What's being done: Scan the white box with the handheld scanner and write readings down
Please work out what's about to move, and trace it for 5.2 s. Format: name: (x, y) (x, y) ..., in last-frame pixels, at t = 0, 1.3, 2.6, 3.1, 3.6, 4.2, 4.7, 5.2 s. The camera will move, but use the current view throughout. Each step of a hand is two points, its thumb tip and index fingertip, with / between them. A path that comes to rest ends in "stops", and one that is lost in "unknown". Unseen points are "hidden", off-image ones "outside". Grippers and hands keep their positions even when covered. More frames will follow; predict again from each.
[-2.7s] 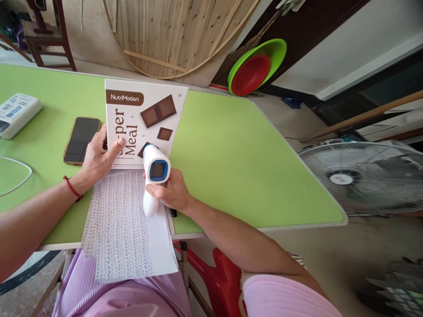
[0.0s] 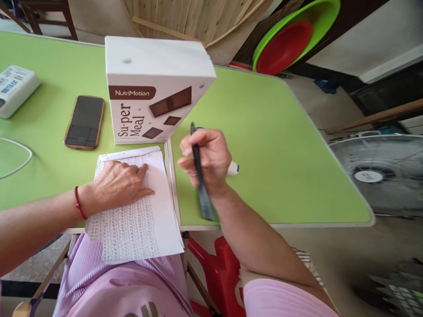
black pen: (200, 172) (188, 158) (190, 157) (190, 158) (193, 156) (194, 156) (191, 156) (190, 156)
left hand: (149, 190)/(137, 174) (149, 186)/(140, 167) stops
right hand: (179, 152)/(176, 143) (155, 155)/(158, 159) (156, 154)/(160, 159) stops

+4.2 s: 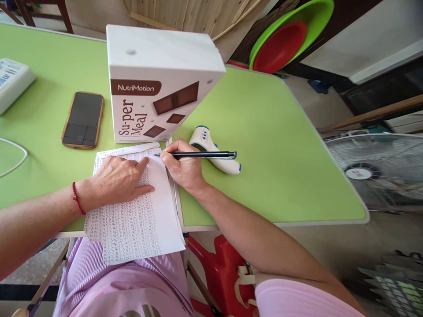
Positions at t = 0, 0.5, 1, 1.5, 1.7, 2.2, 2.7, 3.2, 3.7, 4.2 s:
white NutriMotion Super Meal box: (161, 83) (161, 83) (161, 83) (161, 83) (161, 83) (161, 83) (152, 88) (154, 83) (155, 90) (156, 89)
white and blue handheld thermometer scanner: (211, 149) (211, 149) (211, 149) (211, 149) (211, 149) (211, 149) (205, 144) (222, 141) (171, 152) (170, 153)
black pen: (198, 155) (194, 155) (194, 155) (193, 155) (194, 155) (185, 178) (177, 198) stops
left hand: (148, 186)/(140, 165) (149, 186)/(140, 165) (149, 186)/(140, 164) (150, 185)/(140, 164) (150, 186)/(141, 165) (152, 170)/(147, 155) (138, 129)/(117, 91) (141, 117)/(131, 108) (135, 122)/(129, 116) (139, 121)/(131, 114)
right hand: (162, 153)/(165, 157) (160, 153)/(163, 157) (161, 152)/(163, 157) (160, 153)/(163, 157) (161, 151)/(164, 156) (187, 155)/(174, 160) (205, 160)/(208, 152) (197, 153)/(188, 150) (156, 162)/(159, 162) (154, 162)/(160, 168)

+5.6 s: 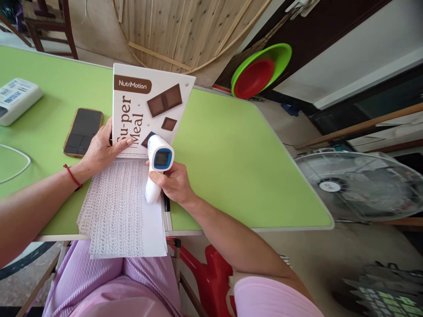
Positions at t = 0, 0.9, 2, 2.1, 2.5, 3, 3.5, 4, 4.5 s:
white and blue handheld thermometer scanner: (159, 164) (193, 159) stops
black pen: (167, 203) (167, 203) (178, 176) (179, 175) (185, 168) (186, 165) (182, 170) stops
left hand: (135, 139)/(128, 132) (128, 141)/(124, 125) (141, 199)/(133, 181) (142, 198)/(133, 181) (143, 198)/(136, 179) stops
right hand: (147, 174)/(153, 176) (190, 172)/(197, 169) (171, 167)/(164, 166) (169, 175)/(163, 162) (161, 159)/(151, 162) (152, 167)/(154, 167) stops

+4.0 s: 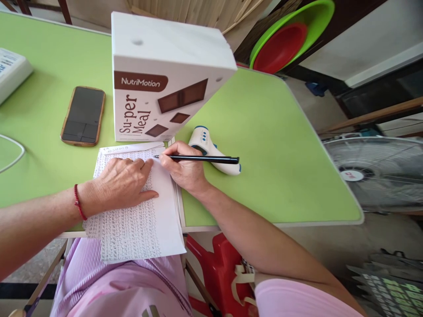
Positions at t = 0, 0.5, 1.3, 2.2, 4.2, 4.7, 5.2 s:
white NutriMotion Super Meal box: (168, 77) (168, 77) (168, 77) (168, 77) hidden (152, 65) (157, 88)
white and blue handheld thermometer scanner: (211, 149) (211, 149) (211, 149) (211, 149) (203, 144) (232, 130) (173, 152)
black pen: (198, 158) (198, 158) (199, 157) (202, 156) (173, 174) stops
right hand: (160, 154)/(164, 160) (161, 154)/(165, 159) (163, 154)/(166, 159) (164, 154)/(169, 159) (201, 158)/(204, 145) (202, 150)/(195, 144) (159, 160)/(162, 164)

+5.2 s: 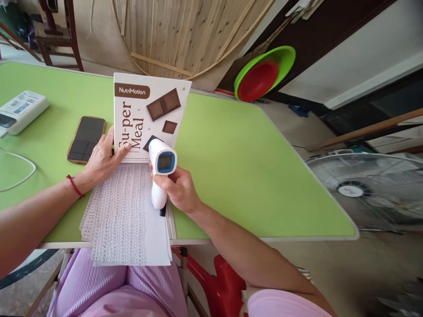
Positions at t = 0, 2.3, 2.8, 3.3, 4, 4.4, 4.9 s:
white and blue handheld thermometer scanner: (161, 169) (189, 158) (193, 161) (197, 165) stops
black pen: (163, 210) (163, 210) (163, 210) (162, 193) (188, 171) (184, 173) (183, 174)
left hand: (132, 143)/(128, 141) (129, 151)/(121, 127) (141, 169)/(141, 160) (144, 203)/(136, 187) (148, 203)/(141, 182) stops
right hand: (151, 176)/(154, 179) (183, 175)/(185, 167) (191, 167)/(196, 158) (178, 177)/(171, 183) (160, 170)/(164, 172) (156, 170)/(161, 175) (156, 171)/(161, 176)

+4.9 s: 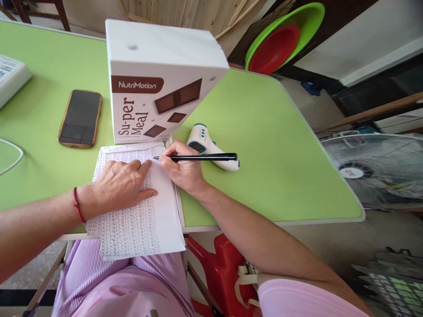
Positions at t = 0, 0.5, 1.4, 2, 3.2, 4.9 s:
white and blue handheld thermometer scanner: (210, 147) (210, 147) (210, 147) (210, 147) (210, 147) (228, 116)
black pen: (197, 158) (198, 156) (201, 154) (201, 155) (201, 154) (179, 170)
left hand: (153, 190)/(144, 167) (152, 191)/(144, 167) (153, 191)/(145, 165) (153, 191)/(145, 165) (151, 190)/(145, 165) (129, 122)/(117, 84)
right hand: (160, 155)/(167, 160) (163, 154)/(168, 159) (166, 154)/(170, 159) (166, 155)/(170, 160) (167, 155)/(171, 159) (203, 138)/(206, 138)

